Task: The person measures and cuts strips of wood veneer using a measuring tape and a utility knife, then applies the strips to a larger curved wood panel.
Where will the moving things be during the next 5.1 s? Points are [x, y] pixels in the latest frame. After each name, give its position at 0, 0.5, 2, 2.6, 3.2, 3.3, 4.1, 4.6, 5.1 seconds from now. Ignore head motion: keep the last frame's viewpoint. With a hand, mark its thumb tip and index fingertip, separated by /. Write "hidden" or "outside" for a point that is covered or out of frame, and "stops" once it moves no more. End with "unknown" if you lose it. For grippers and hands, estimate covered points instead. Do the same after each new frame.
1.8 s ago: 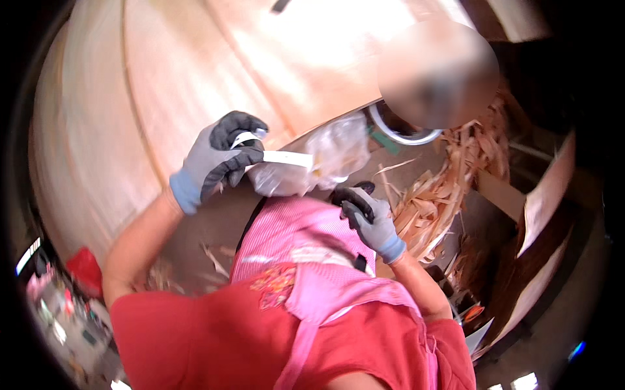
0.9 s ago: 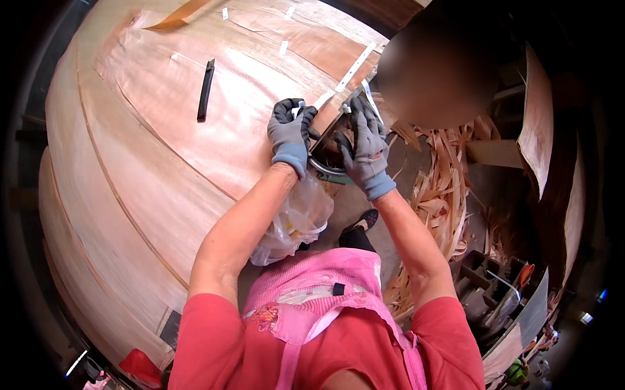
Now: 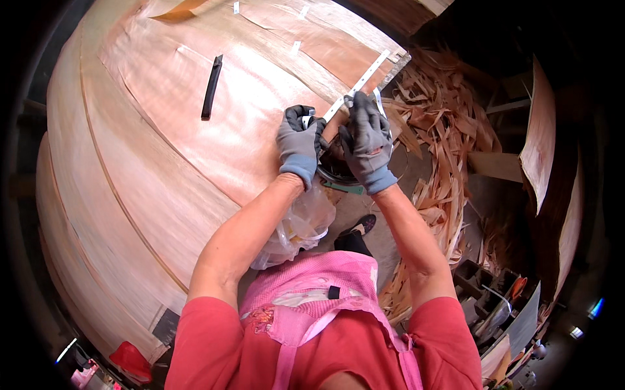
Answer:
white perforated tape strip: [309, 121] [323, 118] [312, 130] [290, 150] [297, 147] stops
white perforated tape strip: [380, 104] [380, 104] [380, 104] [380, 104] [380, 104] [380, 104] [406, 112] [249, 222] [199, 213]
left hand: [324, 119]/[310, 109] [306, 107]/[301, 110] [302, 140]/[300, 118] [278, 162]/[271, 160] [243, 192]/[241, 181] [274, 189]/[274, 177] [400, 129]/[403, 124] [250, 201]/[256, 195] [202, 198]/[211, 190]
right hand: [344, 130]/[350, 97] [341, 135]/[331, 114] [322, 157]/[318, 124] [323, 157]/[304, 137] [307, 193]/[292, 175] [341, 185]/[333, 162] [417, 212]/[414, 193] [325, 196]/[320, 163] [265, 227]/[262, 214]

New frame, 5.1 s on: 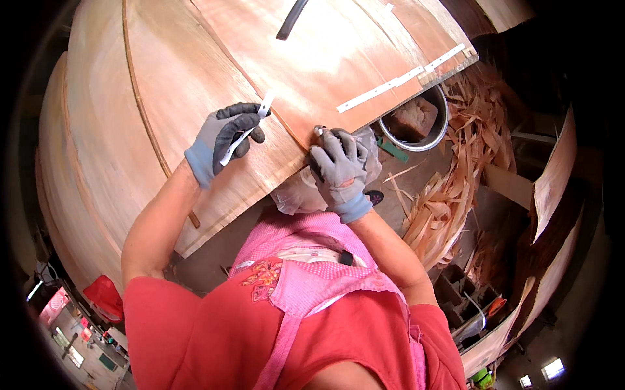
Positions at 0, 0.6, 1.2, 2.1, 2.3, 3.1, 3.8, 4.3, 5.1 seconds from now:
white perforated tape strip: [247, 132] [305, 129] [309, 131] [292, 145] [289, 145] [290, 145] [296, 135] [301, 126] [301, 126]
thin flexible veneer offcut strip: [229, 57] [229, 57] [229, 57] [231, 55] [234, 67] [234, 67] [234, 67] [219, 34] [246, 33]
small white tape piece: hidden hidden hidden hidden hidden hidden [252, 139] [194, 70] [218, 29]
left hand: [256, 116]/[266, 111] [321, 118]/[327, 121] [286, 145]/[283, 154] [271, 135]/[267, 142] [265, 133]/[264, 132] [285, 149]/[281, 160] [248, 145]/[252, 148] [202, 69]/[206, 74] [220, 29]/[219, 33]
right hand: [312, 166]/[315, 151] [351, 150]/[358, 116] [347, 145]/[335, 114] [314, 168]/[297, 142] [315, 169]/[298, 142] [313, 168]/[296, 141] [296, 139]/[270, 112] [268, 53]/[255, 43] [276, 32]/[266, 21]

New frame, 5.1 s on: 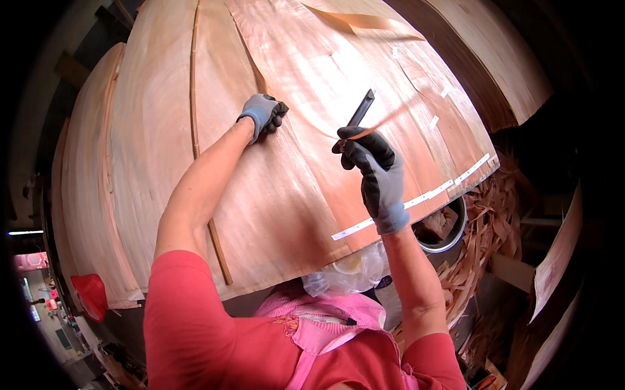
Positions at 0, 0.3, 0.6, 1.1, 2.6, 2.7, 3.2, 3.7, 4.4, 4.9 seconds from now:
black utility knife: [358, 115] [358, 115] [358, 115] [358, 115] [358, 115] [358, 115] [368, 94] [430, 161] [378, 289] [398, 287]
thin flexible veneer offcut strip: [317, 130] [318, 129] [316, 136] [297, 146] [295, 157] [295, 157] [295, 157] [295, 157] [295, 157] hidden
left hand: [284, 105]/[283, 109] [281, 104]/[281, 110] [279, 104]/[279, 110] [270, 103]/[272, 107] [251, 104]/[249, 93] [263, 102]/[258, 89] [284, 108]/[277, 95] [277, 103]/[270, 90] [331, 240]/[339, 223] [379, 297]/[388, 281]
right hand: [350, 147]/[343, 132] [353, 160]/[345, 145] [349, 163]/[342, 150] [323, 186]/[314, 173] [350, 216]/[354, 186] [370, 207]/[376, 181] [344, 115]/[360, 94] [427, 170]/[413, 150] [376, 293]/[381, 279] [390, 282]/[383, 288]

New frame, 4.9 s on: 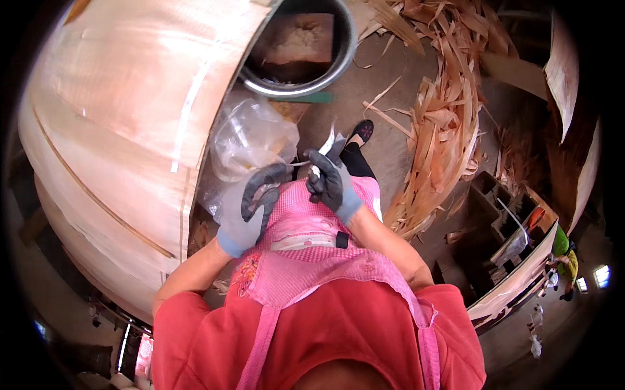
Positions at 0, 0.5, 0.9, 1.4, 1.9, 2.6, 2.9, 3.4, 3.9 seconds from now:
long white perforated tape strip: [322, 151] [396, 121] [387, 71] [287, 118] [297, 146] [292, 228] [376, 210] [474, 126] [387, 168]
black utility knife: [334, 151] [505, 112] [503, 96] [314, 165] [307, 121] [269, 358] [576, 320] [561, 127] [415, 158]
left hand: [278, 196]/[279, 168] [304, 154]/[305, 128] [265, 114]/[271, 109] [284, 148]/[282, 130] [315, 192]/[310, 180] [275, 147]/[302, 136] [297, 245]/[295, 213] [405, 173]/[403, 165] [379, 182]/[366, 156]
right hand: [312, 155]/[311, 164] [478, 122]/[472, 113] [476, 97]/[471, 83] [307, 141]/[279, 112] [316, 142]/[311, 139] [371, 261]/[347, 230] [556, 322]/[530, 256] [533, 119]/[528, 96] [413, 165]/[394, 157]

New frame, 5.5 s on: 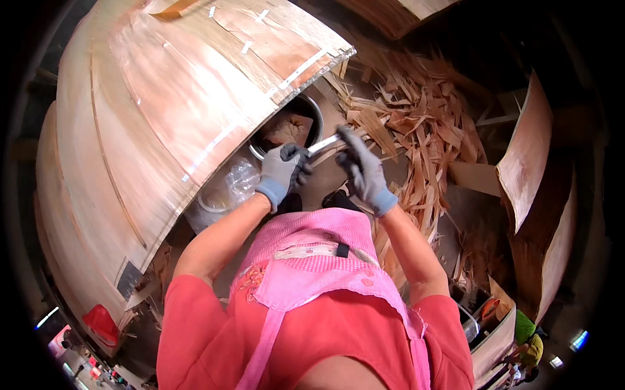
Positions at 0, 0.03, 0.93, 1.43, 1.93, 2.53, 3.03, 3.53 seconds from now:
long white perforated tape strip: [323, 144] [325, 130] [276, 153] [194, 271] [374, 177] [430, 99] [408, 6] outside
black utility knife: [350, 161] [355, 157] [307, 135] [322, 130] [395, 187] [440, 109] [419, 7] outside
left hand: [303, 151]/[308, 154] [299, 148]/[303, 150] [253, 177]/[249, 175] [181, 295]/[179, 294] [358, 211]/[355, 206] [425, 86]/[415, 78] [410, 12]/[411, 17] outside
right hand: [348, 158]/[344, 132] [353, 152]/[349, 129] [304, 139]/[301, 127] [306, 132]/[303, 129] [381, 197]/[371, 168] [438, 113]/[431, 113] [411, 11]/[411, 14] outside

